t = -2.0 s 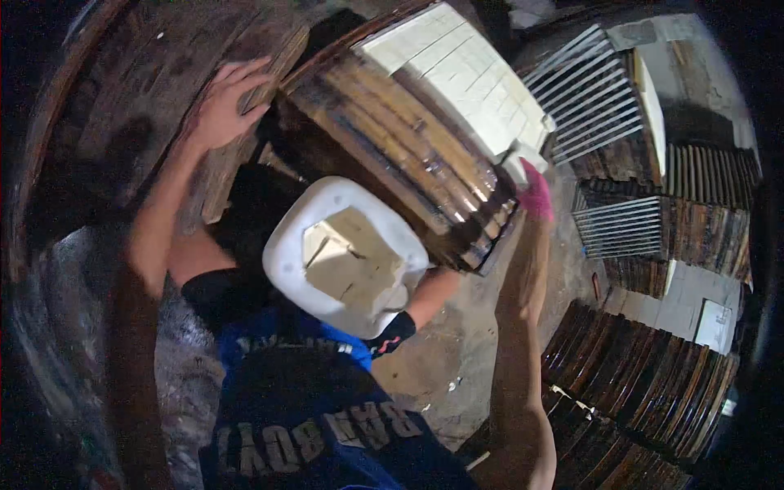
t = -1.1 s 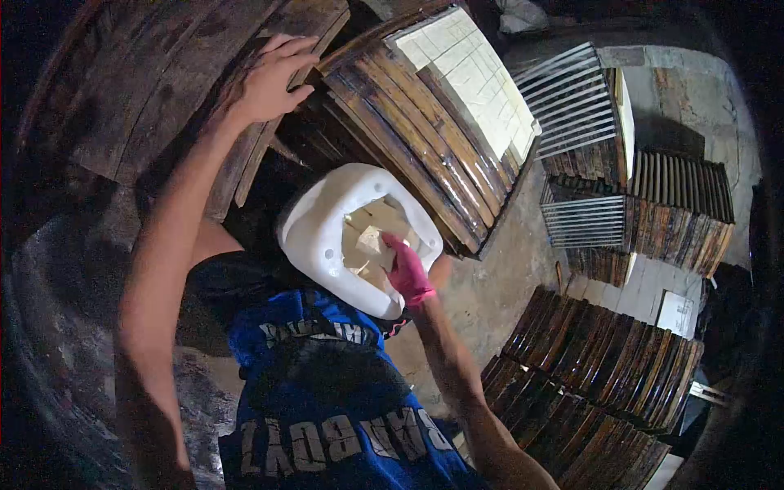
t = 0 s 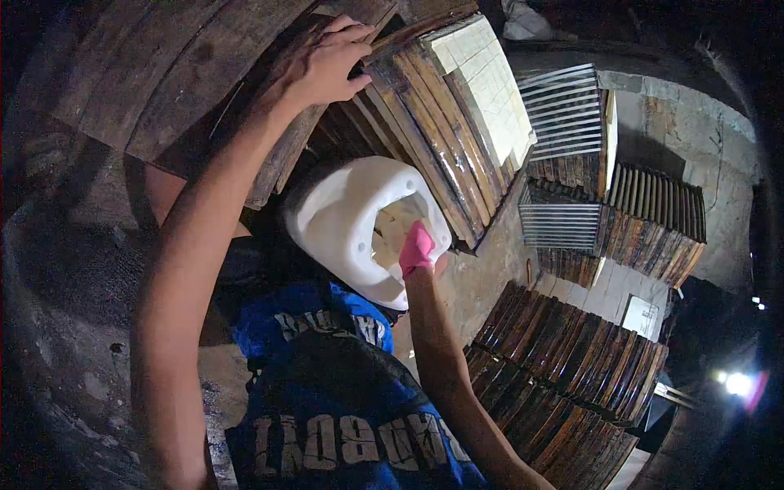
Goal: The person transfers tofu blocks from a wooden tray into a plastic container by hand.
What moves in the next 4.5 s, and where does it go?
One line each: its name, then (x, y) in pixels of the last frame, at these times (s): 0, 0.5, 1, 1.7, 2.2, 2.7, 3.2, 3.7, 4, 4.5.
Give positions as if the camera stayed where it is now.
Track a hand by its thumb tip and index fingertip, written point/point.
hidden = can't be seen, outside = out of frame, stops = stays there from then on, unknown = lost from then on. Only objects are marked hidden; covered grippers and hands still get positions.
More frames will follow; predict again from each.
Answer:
bunch of white tofu blocks: (497, 137) (497, 137) (497, 137) (497, 137) (498, 141) (506, 172) (427, 252) (394, 253) hidden hidden
right hand: (415, 224)/(414, 225) (399, 246)/(404, 244) (385, 257)/(386, 256) (488, 222)/(473, 207) (520, 148)/(504, 135) (516, 186)/(508, 167) (465, 225)/(442, 216) (439, 212)/(418, 206) (377, 244)/(375, 250) (387, 250)/(389, 239)

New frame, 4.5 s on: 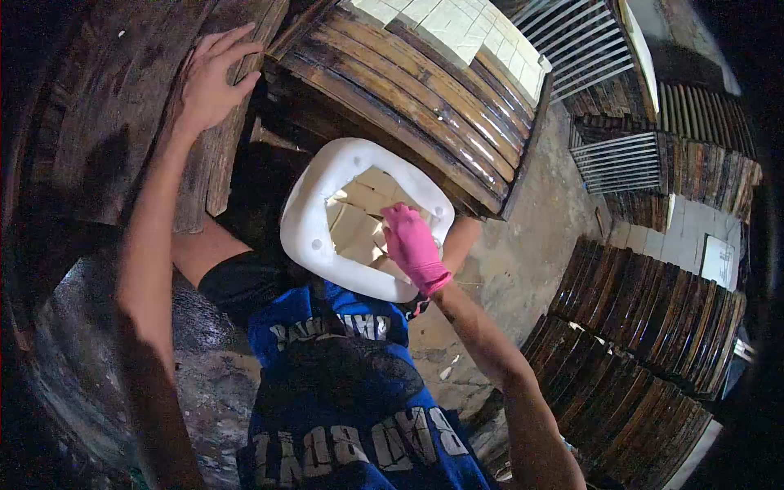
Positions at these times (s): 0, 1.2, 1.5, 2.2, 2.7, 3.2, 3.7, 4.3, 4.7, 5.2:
bunch of white tofu blocks: (452, 34) (452, 34) (452, 34) (452, 34) (452, 39) (494, 88) (385, 239) hidden hidden hidden
right hand: (384, 235)/(384, 222) (350, 263)/(332, 254) (359, 272)/(348, 269) (480, 151)/(453, 149) (480, 42)/(466, 38) (516, 110)/(491, 82) (390, 208)/(366, 219) (319, 189)/(320, 190) (401, 67)/(396, 77) outside

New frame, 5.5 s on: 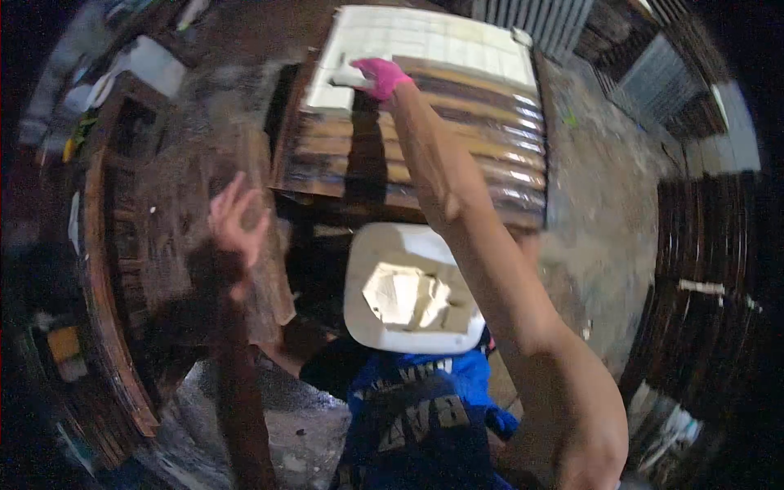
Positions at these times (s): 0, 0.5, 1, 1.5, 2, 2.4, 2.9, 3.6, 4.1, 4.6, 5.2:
bunch of white tofu blocks: (350, 77) (403, 109) (414, 115) (415, 108) (417, 108) (421, 105) (411, 106) (412, 112) (448, 144) (426, 310) hidden
right hand: (354, 74)/(352, 62) (400, 100)/(409, 92) (421, 75)/(424, 60) (415, 90)/(411, 78) (354, 74)/(365, 57) (439, 89)/(434, 74) (426, 112)/(433, 101) (402, 133)/(393, 99) (439, 155)/(432, 125) (424, 318)/(402, 300) (389, 262)/(395, 260)

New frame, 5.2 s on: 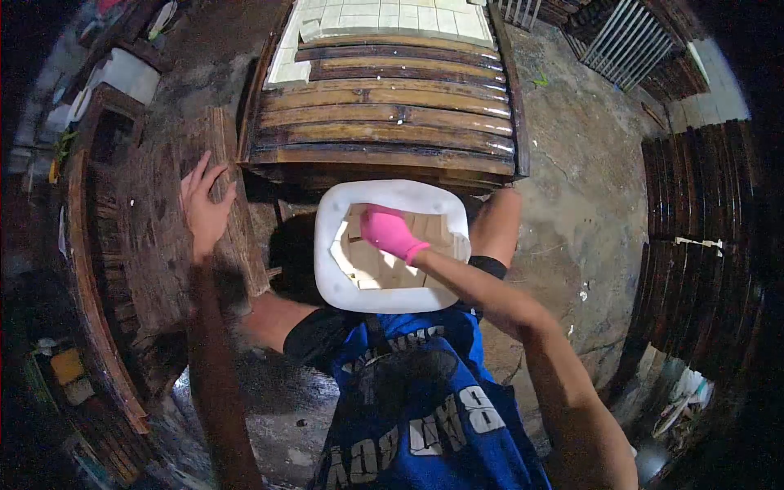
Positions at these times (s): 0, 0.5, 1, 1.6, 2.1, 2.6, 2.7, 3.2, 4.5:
bunch of white tofu blocks: (289, 73) (289, 73) (290, 70) (306, 86) (312, 56) (287, 51) (296, 48) (352, 76) (393, 237)
right hand: (361, 226)/(368, 224) (358, 242)/(346, 231) (273, 86)/(272, 69) (303, 98)/(291, 82) (307, 74)/(309, 44) (274, 70)/(281, 49) (290, 72)/(293, 51) (329, 78)/(322, 65) (375, 229)/(373, 226)

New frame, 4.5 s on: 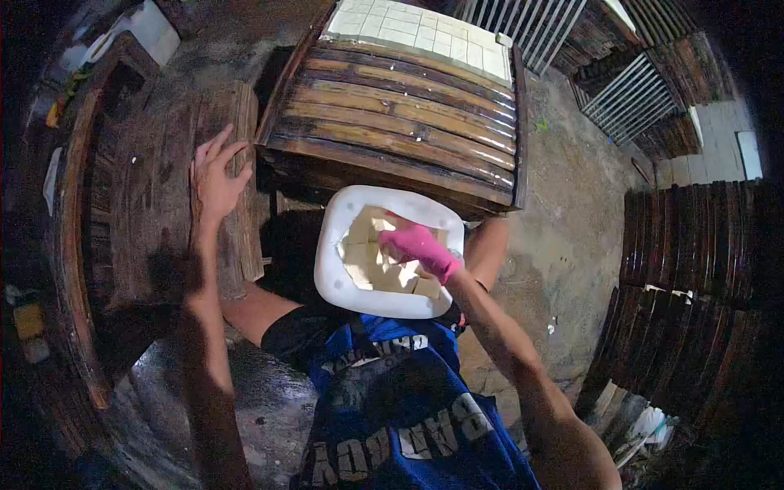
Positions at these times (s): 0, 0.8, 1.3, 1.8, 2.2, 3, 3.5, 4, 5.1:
bunch of white tofu blocks: (495, 65) (495, 65) (495, 65) (495, 65) (495, 65) (486, 55) (502, 103) (391, 266) hidden
right hand: (382, 234)/(376, 232) (383, 249)/(396, 232) (401, 240)/(400, 225) (385, 232)/(383, 226) (469, 155)/(451, 154) (480, 64)/(480, 46) (494, 117)/(516, 92) (409, 230)/(399, 236) (363, 256)/(360, 233)

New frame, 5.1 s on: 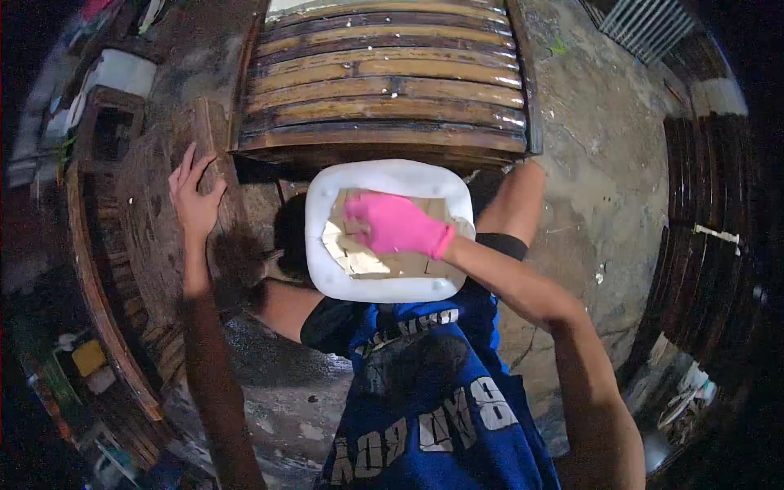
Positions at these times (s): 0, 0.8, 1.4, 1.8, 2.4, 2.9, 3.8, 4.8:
bunch of white tofu blocks: outside outside outside outside outside outside outside (369, 260)
right hand: (357, 240)/(351, 214) (347, 231)/(354, 228) (373, 271)/(371, 271) (361, 265)/(366, 254) (343, 269)/(344, 268) (343, 261)/(347, 258) outside (395, 196)/(388, 217)

